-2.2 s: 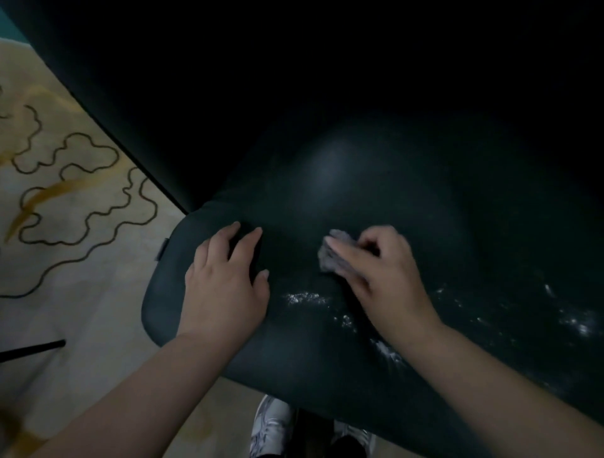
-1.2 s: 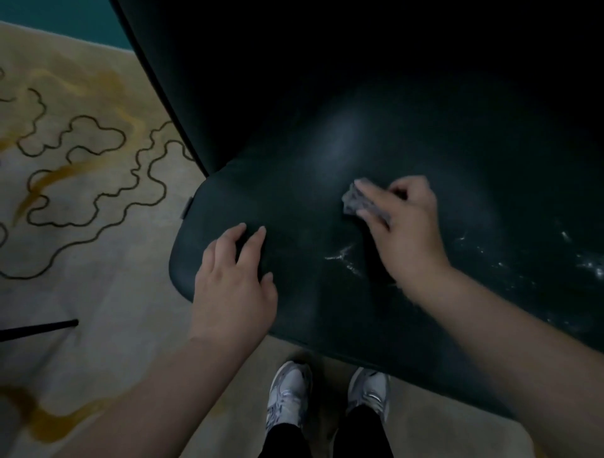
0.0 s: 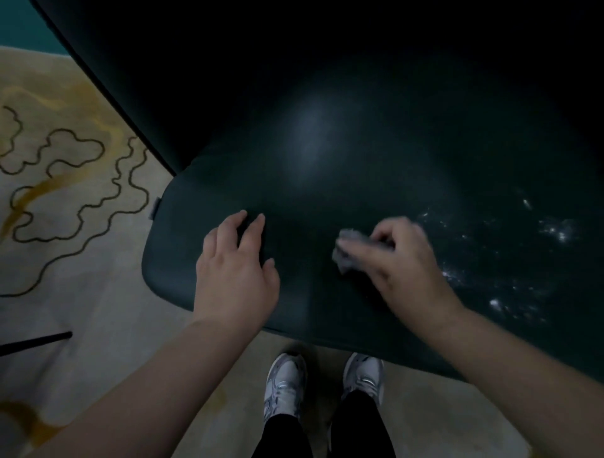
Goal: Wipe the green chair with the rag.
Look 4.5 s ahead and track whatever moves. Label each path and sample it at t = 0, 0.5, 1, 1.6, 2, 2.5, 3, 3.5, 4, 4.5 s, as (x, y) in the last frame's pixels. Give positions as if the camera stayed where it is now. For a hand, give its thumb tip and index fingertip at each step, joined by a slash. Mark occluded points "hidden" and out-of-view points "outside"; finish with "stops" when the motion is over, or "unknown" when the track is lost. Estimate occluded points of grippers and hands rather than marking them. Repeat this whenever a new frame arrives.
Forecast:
small gray rag: (351, 250) (416, 205) (432, 184) (459, 221) (499, 213) (511, 202) (556, 197) (590, 198) (556, 214) (555, 219)
left hand: (269, 260)/(254, 216) (306, 263)/(293, 216) (330, 251)/(320, 205) (376, 226)/(366, 185) (431, 211)/(428, 166) (473, 205)/(463, 153) (476, 204)/(467, 156) (489, 209)/(482, 163) (494, 208)/(498, 175) (563, 207)/(547, 180)
right hand: (356, 255)/(342, 239) (419, 215)/(413, 190) (434, 192)/(432, 172) (459, 232)/(456, 206) (492, 229)/(494, 199) (507, 215)/(510, 187) (554, 207)/(556, 181) (585, 208)/outside (562, 225)/(581, 198) (558, 240)/outside

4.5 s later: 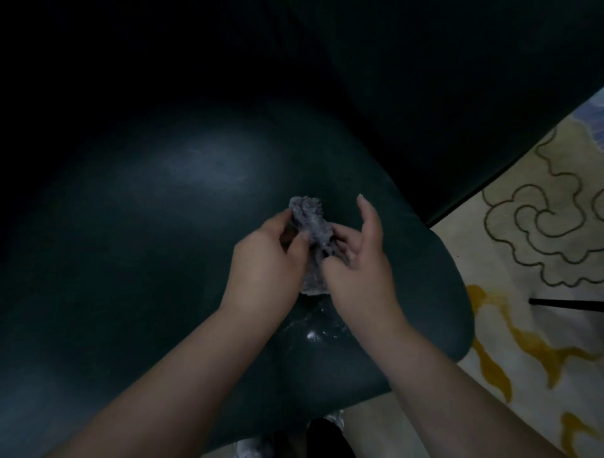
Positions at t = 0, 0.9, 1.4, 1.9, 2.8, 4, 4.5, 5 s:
small gray rag: (312, 238) (328, 185) (358, 186) (354, 171) (363, 171) (261, 239) (313, 251) (356, 306)
left hand: (307, 229)/(294, 202) (322, 203)/(325, 168) (345, 188)/(359, 169) (342, 171)/(354, 154) (352, 170)/(357, 163) (251, 247)/(259, 224) (298, 260)/(309, 234) (337, 316)/(359, 296)
right hand: (323, 257)/(356, 194) (400, 258)/(397, 220) (405, 271)/(394, 227) (420, 281)/(395, 240) (419, 285)/(396, 244) (389, 319)/(394, 276) (391, 338)/(397, 295) (390, 338)/(400, 294)

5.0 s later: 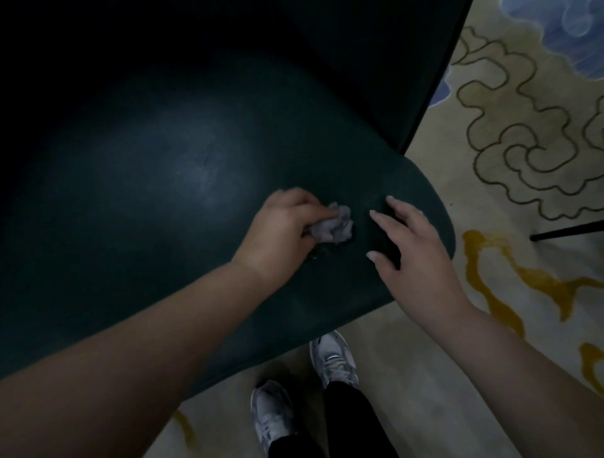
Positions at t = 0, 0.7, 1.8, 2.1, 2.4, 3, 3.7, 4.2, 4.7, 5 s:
small gray rag: (329, 226) (279, 211) (280, 259) (317, 256) (266, 168) (343, 195) (179, 311) (156, 320) hidden hidden
left hand: (313, 238)/(331, 216) (265, 220)/(279, 196) (275, 288)/(271, 254) (296, 281)/(306, 246) (252, 179)/(249, 161) (324, 199)/(339, 185) (184, 348)/(167, 311) (154, 313)/(140, 300) unknown
right hand: (369, 254)/(372, 211) (365, 258)/(372, 213) (367, 256)/(371, 212) (366, 256)/(371, 214) (366, 255)/(371, 212) (366, 258)/(372, 214) (332, 269)/(330, 225) (317, 246)/(308, 211) unknown

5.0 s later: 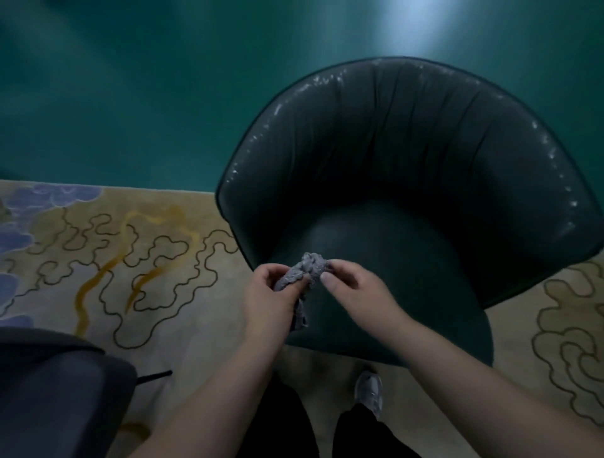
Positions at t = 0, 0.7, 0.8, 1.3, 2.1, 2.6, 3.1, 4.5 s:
small gray rag: (303, 276) (198, 234) (208, 233) (237, 198) (243, 185) (229, 181) (238, 178) (250, 137)
left hand: (305, 277)/(291, 272) (186, 244)/(188, 216) (184, 227)/(185, 206) (182, 173)/(183, 173) (234, 148)/(245, 125) (236, 155)/(248, 130) (236, 154)/(249, 123) (238, 144)/(251, 119)
right hand: (321, 275)/(321, 262) (209, 217)/(213, 211) (214, 210)/(219, 202) (222, 166)/(252, 177) (244, 182)/(261, 173) (222, 184)/(237, 165) (236, 188)/(240, 164) (244, 139)/(246, 135)

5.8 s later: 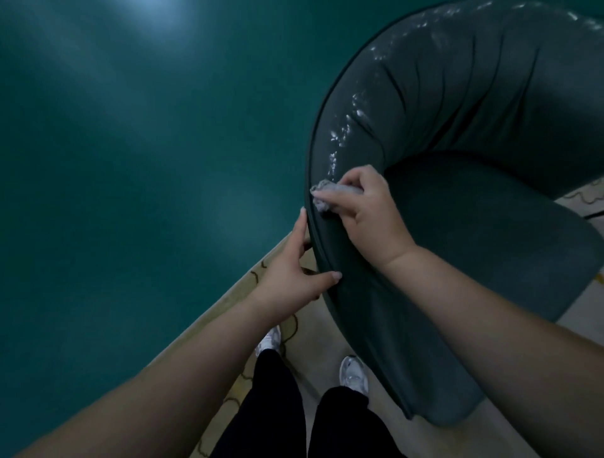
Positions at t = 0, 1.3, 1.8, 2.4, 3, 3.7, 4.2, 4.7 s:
small gray rag: (331, 195) (344, 107) (347, 94) (353, 102) (355, 81) (364, 80) (372, 54) (370, 44)
left hand: (334, 273)/(298, 207) (328, 177)/(314, 119) (326, 144)/(329, 77) (323, 141)/(337, 69) (324, 141)/(335, 68) (329, 126)/(342, 43) (333, 119)/(346, 44) (346, 92)/(364, 53)
right hand: (334, 205)/(318, 198) (343, 110)/(329, 109) (349, 102)/(336, 91) (350, 118)/(379, 64) (362, 85)/(356, 70) (368, 95)/(364, 69) (374, 70)/(373, 44) (373, 57)/(369, 33)

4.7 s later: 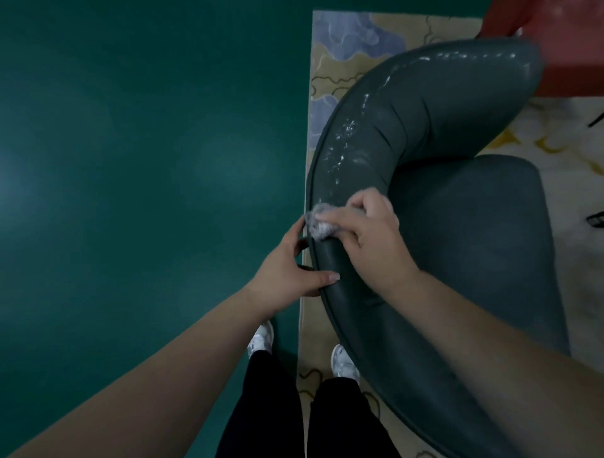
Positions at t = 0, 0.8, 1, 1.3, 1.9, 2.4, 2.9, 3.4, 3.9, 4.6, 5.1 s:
small gray rag: (325, 221) (324, 142) (328, 171) (333, 124) (345, 122) (366, 96) (386, 70) (413, 51) (437, 49) (474, 47) (520, 56)
left hand: (338, 276)/(309, 215) (325, 224)/(314, 156) (327, 206)/(319, 146) (331, 184)/(328, 130) (335, 141)/(353, 89) (343, 123)/(366, 74) (357, 110)/(376, 65) (376, 89)/(397, 58) (400, 68)/(425, 50) (433, 65)/(455, 43) (455, 62)/(459, 39)
right hand: (336, 228)/(317, 214) (327, 145)/(314, 135) (336, 184)/(318, 166) (341, 134)/(327, 118) (359, 138)/(346, 115) (377, 110)/(367, 88) (395, 77)/(387, 61) (418, 55)/(414, 44) (438, 61)/(439, 44) (469, 58)/(484, 38) (510, 61)/(529, 43)

